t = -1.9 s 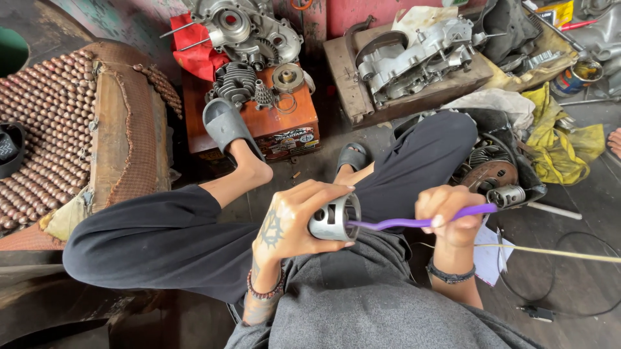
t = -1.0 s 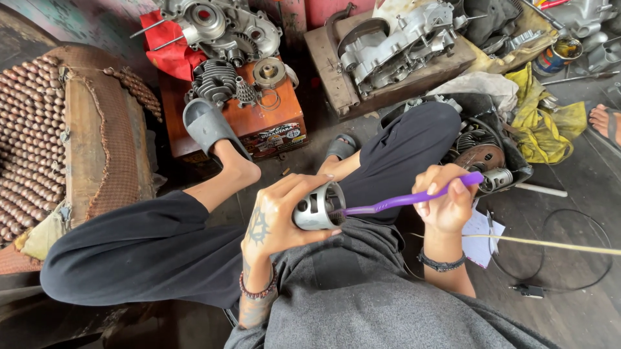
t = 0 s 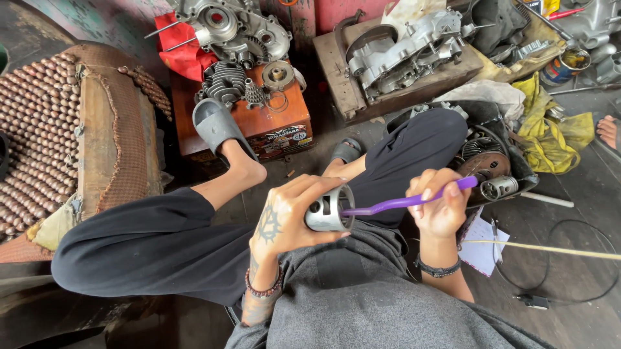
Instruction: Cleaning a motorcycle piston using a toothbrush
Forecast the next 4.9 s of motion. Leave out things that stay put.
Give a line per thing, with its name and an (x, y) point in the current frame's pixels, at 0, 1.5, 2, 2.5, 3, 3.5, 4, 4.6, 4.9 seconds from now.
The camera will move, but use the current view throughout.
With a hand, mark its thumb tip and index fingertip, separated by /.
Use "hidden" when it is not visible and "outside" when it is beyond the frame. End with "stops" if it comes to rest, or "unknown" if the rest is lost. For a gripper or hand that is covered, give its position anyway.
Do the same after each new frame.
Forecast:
silver metal piston: (330, 209) (322, 210) (317, 210) (329, 212) (328, 213) (327, 216) (322, 207) (329, 201) (316, 201)
purple toothbrush: (408, 201) (399, 216) (413, 202) (405, 197) (399, 219) (404, 215) (414, 199) (402, 194) (419, 184)
left hand: (347, 231)/(342, 181) (338, 231)/(334, 182) (337, 229)/(331, 181) (346, 233)/(342, 183) (343, 237)/(338, 184) (338, 239)/(338, 190) (342, 226)/(331, 176) (344, 214)/(335, 171) (332, 216)/(324, 167)
right hand: (453, 183)/(429, 199) (439, 205)/(411, 216) (468, 185)/(439, 199) (453, 176)/(427, 191) (446, 219)/(402, 225) (457, 216)/(412, 224) (472, 192)/(417, 207) (442, 177)/(411, 195) (472, 165)/(452, 181)

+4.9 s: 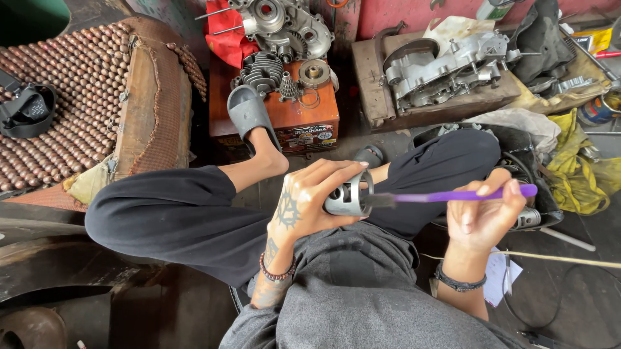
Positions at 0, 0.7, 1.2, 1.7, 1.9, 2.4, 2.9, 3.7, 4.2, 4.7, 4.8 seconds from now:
silver metal piston: (349, 196) (354, 196) (352, 198) (353, 203) (357, 205) (364, 205) (407, 220) (406, 223) (398, 220) (389, 212) (390, 213)
purple toothbrush: (453, 196) (439, 205) (454, 187) (459, 188) (464, 190) (453, 193) (505, 214) (498, 217) (501, 216) (494, 204) (486, 204)
left hand: (362, 213)/(364, 164) (371, 212)/(368, 167) (370, 214)/(368, 168) (369, 221)/(368, 174) (368, 226)/(370, 174) (384, 223)/(382, 175) (425, 242)/(429, 195) (424, 247)/(428, 198) (413, 246)/(422, 195) (395, 228)/(406, 183) (399, 228)/(409, 183)
right hand: (513, 185)/(489, 198) (481, 215)/(449, 219) (516, 202)/(482, 197) (518, 204)/(488, 190) (530, 208)/(495, 190) (508, 209)/(472, 196) (550, 230)/(519, 217) (540, 227)/(509, 211) (541, 223)/(525, 209) (528, 205)/(518, 190) (506, 200)/(498, 187)

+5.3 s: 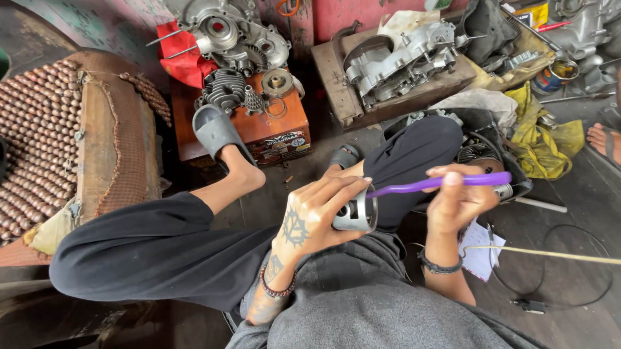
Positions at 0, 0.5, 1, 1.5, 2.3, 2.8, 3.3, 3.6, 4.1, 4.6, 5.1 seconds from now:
silver metal piston: (355, 209) (350, 209) (342, 209) (339, 203) (326, 196) (327, 197) (334, 198) (336, 197) (342, 204) stops
purple toothbrush: (437, 182) (438, 193) (470, 191) (456, 175) (430, 188) (432, 189) (430, 188) (429, 190) (421, 197) (443, 197) (474, 196)
left hand: (373, 223)/(368, 181) (366, 224)/(361, 181) (359, 228)/(348, 182) (354, 220)/(343, 175) (351, 211)/(322, 168) (354, 211)/(324, 168) (357, 212)/(330, 169) (357, 209)/(333, 167) (360, 215)/(345, 172) stops
right hand: (455, 175)/(444, 172) (453, 186)/(454, 184) (518, 183)/(511, 180) (501, 187)/(492, 182) (459, 196)/(462, 186) (463, 193)/(464, 185) (460, 193)/(464, 184) (455, 195)/(463, 187) (431, 198)/(438, 194) (464, 201)/(471, 192) (513, 207)/(507, 190)

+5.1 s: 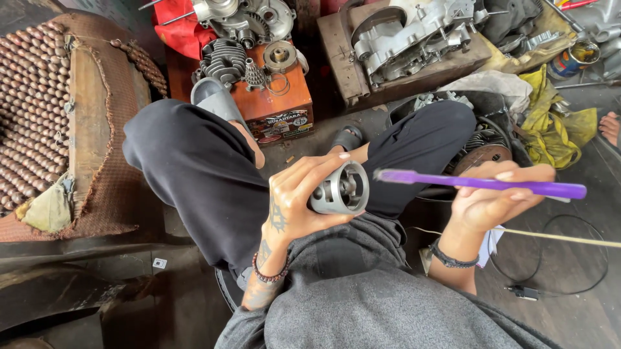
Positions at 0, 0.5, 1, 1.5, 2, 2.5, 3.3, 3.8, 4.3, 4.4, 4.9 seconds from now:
silver metal piston: (340, 190) (350, 198) (352, 200) (348, 199) (349, 200) (348, 194) (360, 207) (353, 201) (356, 207) (351, 202) (331, 209)
purple toothbrush: (479, 183) (437, 189) (429, 195) (425, 182) (451, 179) (453, 179) (443, 187) (450, 177) (448, 188) (466, 190) (487, 173)
left hand: (358, 204)/(345, 157) (371, 212)/(364, 167) (370, 214)/(367, 169) (370, 215)/(364, 165) (368, 217)/(365, 170) (366, 212)/(363, 163) (375, 225)/(376, 178) (370, 224)/(369, 173) (370, 227)/(376, 179) (364, 224)/(367, 174) (348, 238)/(344, 179)
right hand: (521, 197)/(516, 178) (449, 195)/(441, 186) (434, 201)/(425, 192) (415, 180)/(411, 177) (451, 177)/(442, 172) (461, 176)/(454, 172) (437, 186)/(432, 183) (469, 176)/(458, 172) (434, 191)/(428, 186) (472, 190)/(467, 182) (514, 183)/(510, 171)

